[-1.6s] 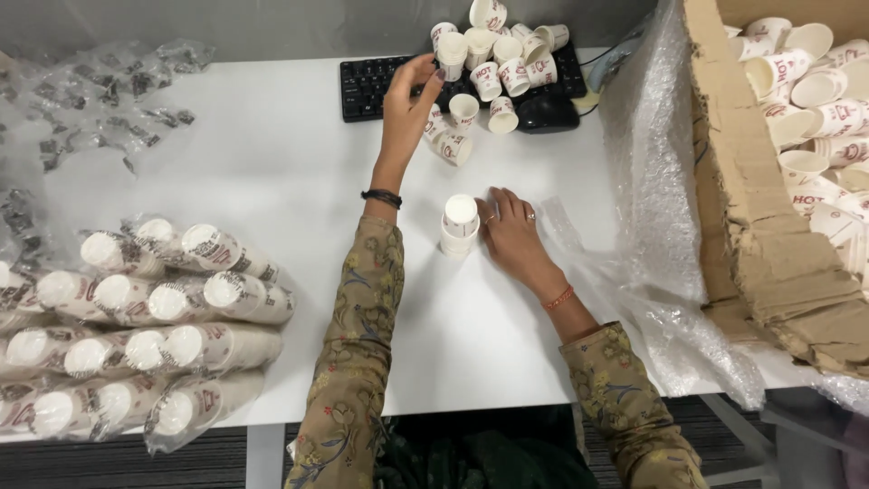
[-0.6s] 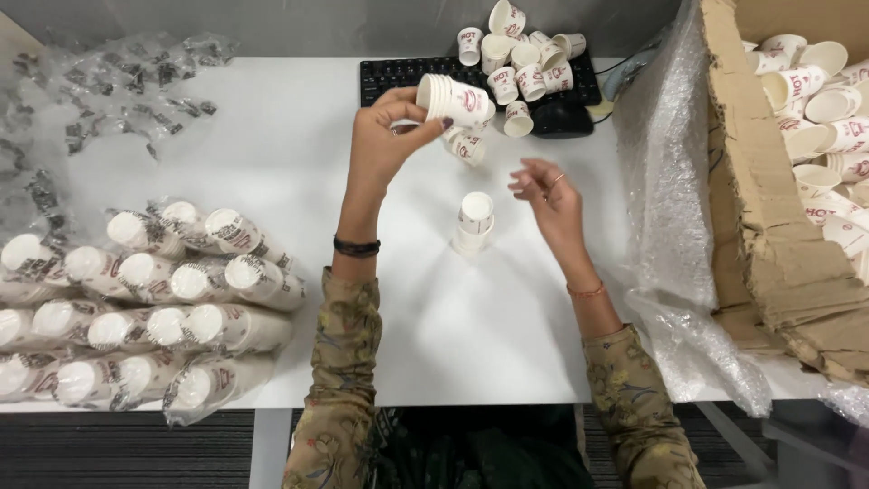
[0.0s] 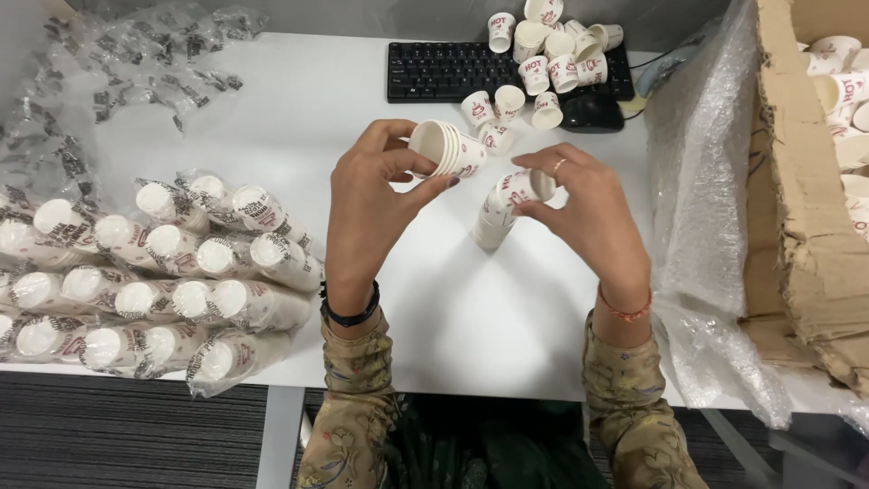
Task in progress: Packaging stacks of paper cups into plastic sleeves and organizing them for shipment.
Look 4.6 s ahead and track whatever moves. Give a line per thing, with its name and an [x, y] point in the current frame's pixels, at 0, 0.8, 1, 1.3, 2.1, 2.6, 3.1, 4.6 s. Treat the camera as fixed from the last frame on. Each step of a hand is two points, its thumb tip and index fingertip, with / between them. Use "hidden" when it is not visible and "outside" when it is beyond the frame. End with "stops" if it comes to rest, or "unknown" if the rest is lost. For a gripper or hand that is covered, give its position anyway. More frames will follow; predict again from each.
short bunch of nested paper cups: [448, 149] [442, 137] [444, 137] [480, 147] [478, 141] [446, 125] [468, 153] [468, 153]
white paper cup with red print: hidden hidden hidden hidden hidden [540, 163] [497, 199] [497, 199]
left hand: [450, 179]/[436, 166] [447, 165]/[436, 151] [450, 166]/[437, 152] [470, 181]/[461, 172] [482, 170]/[459, 168] [474, 151]/[447, 151] [443, 127]/[382, 76] [360, 35]/[328, 3]
right hand: [513, 211]/[515, 159] [517, 203]/[522, 149] [502, 211]/[500, 164] [491, 187]/[516, 139] [513, 206]/[521, 132] [539, 185]/[545, 130] [519, 202]/[504, 171] [559, 174]/[567, 157]

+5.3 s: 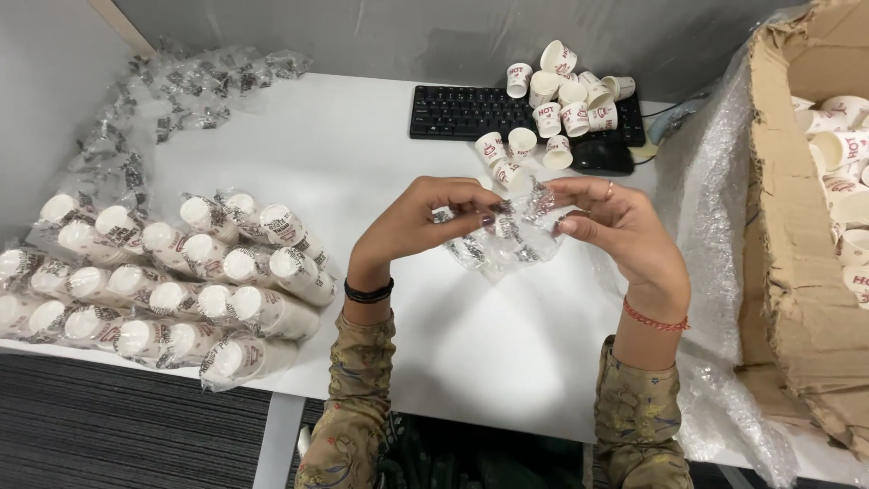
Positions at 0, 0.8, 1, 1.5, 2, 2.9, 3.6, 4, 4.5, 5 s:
tall stack of paper cups: [484, 249] [484, 249] [484, 249] [484, 249] [484, 249] [484, 249] [484, 249] [494, 253] [463, 228] [462, 224]
clear printed plastic sleeve: [505, 228] [485, 176] [480, 212] [515, 209] [488, 227] [522, 243] [504, 253] [511, 257] [474, 239] [475, 251]
left hand: [486, 226]/[504, 211] [496, 214]/[495, 182] [503, 221]/[496, 173] [497, 225]/[498, 191] [481, 241]/[488, 234] [484, 255]/[494, 242] [474, 269]/[481, 258] [471, 282]/[480, 264] [485, 263]/[478, 243] [488, 264]/[483, 251]
right hand: [563, 223]/[552, 188] [544, 192]/[525, 185] [523, 215]/[515, 173] [544, 214]/[537, 213] [526, 231]/[525, 241] [533, 257]/[529, 262] [520, 275]/[516, 281] [517, 279]/[516, 282] [503, 278]/[498, 274] [506, 295]/[500, 267]

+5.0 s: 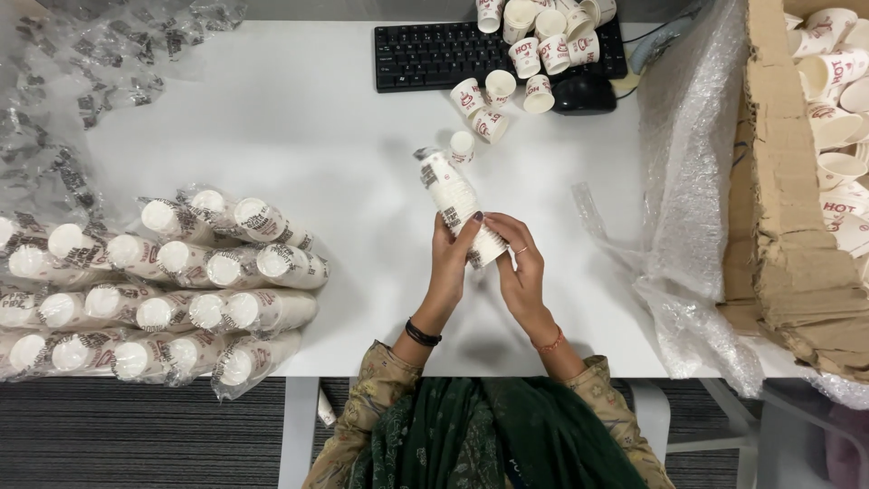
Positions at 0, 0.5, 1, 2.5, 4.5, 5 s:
tall stack of paper cups: [460, 208] [465, 231] [424, 214] [375, 218] [250, 227] [250, 227]
clear printed plastic sleeve: [458, 205] [465, 231] [428, 220] [374, 214] [250, 227] [250, 227]
pile of empty plastic sleeves: [84, 71] [84, 71] [84, 71] [84, 71] [102, 36] [166, 48]
left hand: [473, 218]/[466, 203] [470, 237]/[464, 220] [442, 215]/[428, 203] [427, 304]/[381, 273] unknown
right hand: [496, 248]/[487, 221] [505, 246]/[494, 237] [478, 252]/[493, 225] [396, 233]/[401, 200] [137, 104]/[111, 105] [43, 238]/outside

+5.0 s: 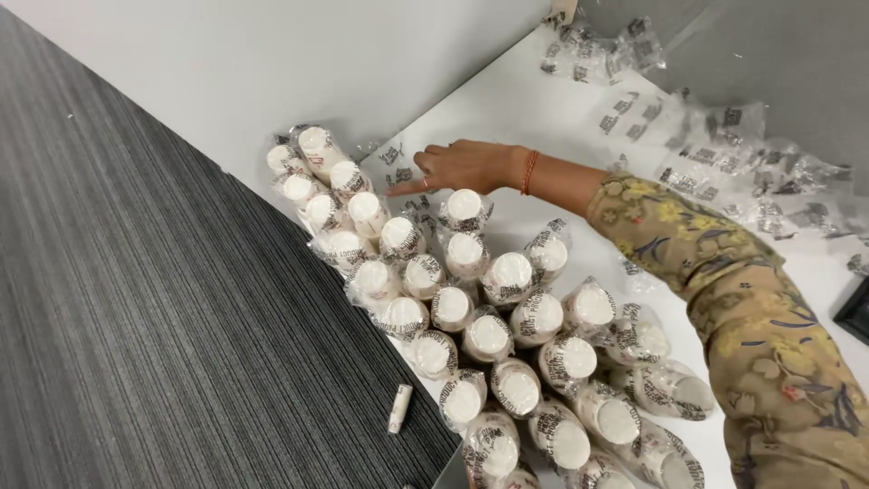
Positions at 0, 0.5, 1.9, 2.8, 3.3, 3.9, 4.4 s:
tall stack of paper cups: [665, 390] [665, 390] [611, 413] [585, 482] stops
clear printed plastic sleeve: [665, 390] [665, 390] [611, 413] [585, 482] stops
pile of empty plastic sleeves: [720, 163] [706, 164] [752, 261] stops
bunch of sleeved cup stacks: [468, 310] [468, 310] [439, 283] [410, 250] [393, 231] [378, 227] [375, 226]
right hand: [447, 192]/[393, 188] [466, 215]/[446, 199] [578, 403]/[618, 338] [511, 326]/[539, 233] [486, 273]/[478, 211] [445, 230]/[444, 183] [428, 235]/[434, 159]

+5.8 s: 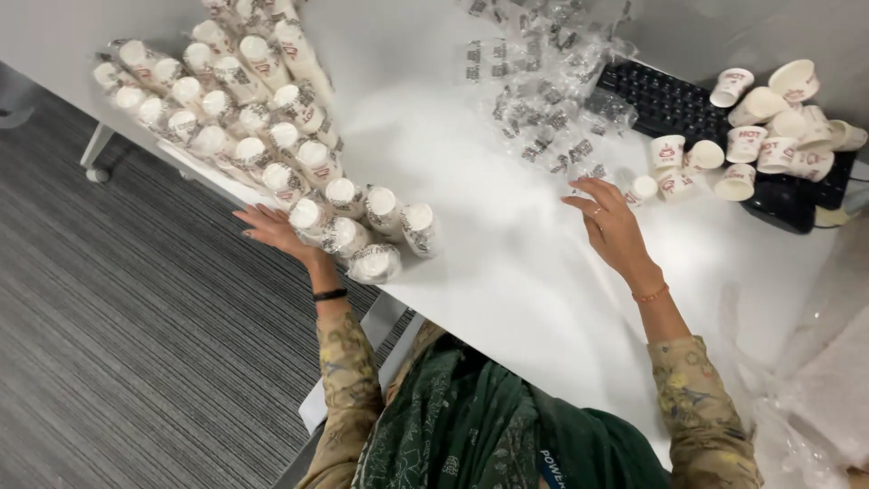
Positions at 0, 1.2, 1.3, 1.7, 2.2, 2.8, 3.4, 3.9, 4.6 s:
short bunch of nested paper cups: [641, 190] [641, 190] [641, 190] [642, 210] [628, 227] stops
white paper cup with red print: [676, 183] [676, 183] [676, 183] [676, 183] [699, 176] [682, 220] [634, 227] stops
white paper cup with red print: [667, 152] [667, 152] [667, 152] [667, 152] [667, 152] [667, 152] [667, 152] [677, 141] [638, 175]
left hand: [248, 231]/[234, 209] [427, 264]/[357, 261] [448, 281]/[397, 282] [636, 245]/[642, 197] [621, 224]/[629, 167] [619, 254]/[642, 199] [621, 261]/[649, 198] [625, 211]/[636, 183] [611, 194]/[612, 161]
right hand: [583, 210]/[566, 201] [632, 224]/[666, 193] [625, 221]/[682, 186] [621, 227]/[658, 184] [693, 192]/[719, 177] [657, 232]/[683, 208] [672, 206]/[671, 195] [666, 156]/[694, 150] [679, 191]/[687, 168]

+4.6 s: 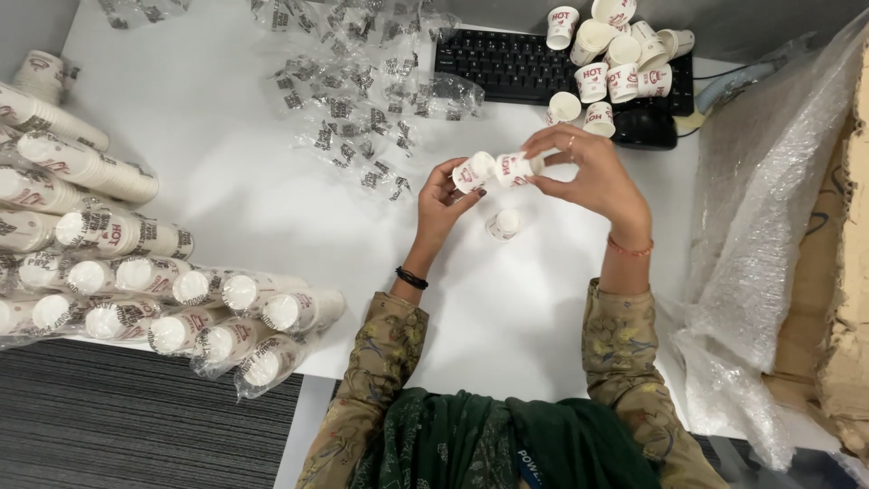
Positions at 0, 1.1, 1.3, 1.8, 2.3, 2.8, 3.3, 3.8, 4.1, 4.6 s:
white paper cup with red print: [492, 171] [505, 224] [505, 224] [503, 213] hidden hidden hidden hidden hidden hidden
white paper cup with red print: [599, 120] [592, 119] [582, 139] [519, 176] [506, 213] [503, 215] [508, 215] hidden hidden hidden
white paper cup with red print: [563, 109] [563, 109] [563, 109] [563, 109] [563, 109] [546, 126] [486, 180] [515, 198] [510, 209] [505, 213]
left hand: [479, 193]/[466, 160] [511, 252]/[513, 192] [508, 256]/[514, 187] [504, 239]/[502, 173] [506, 241]/[498, 169] [508, 244]/[492, 167] [476, 195]/[480, 176] [461, 181]/[477, 169] [455, 175]/[478, 169] [464, 180]/[481, 174]
right hand: [527, 184]/[524, 161] [588, 121]/[593, 111] [574, 132]/[595, 126] [519, 194]/[538, 177] [506, 160]/[515, 140] [541, 132]/[550, 131] [495, 192]/[485, 158] [509, 220]/[530, 200] [510, 238]/[526, 211] [548, 139]/[556, 132]

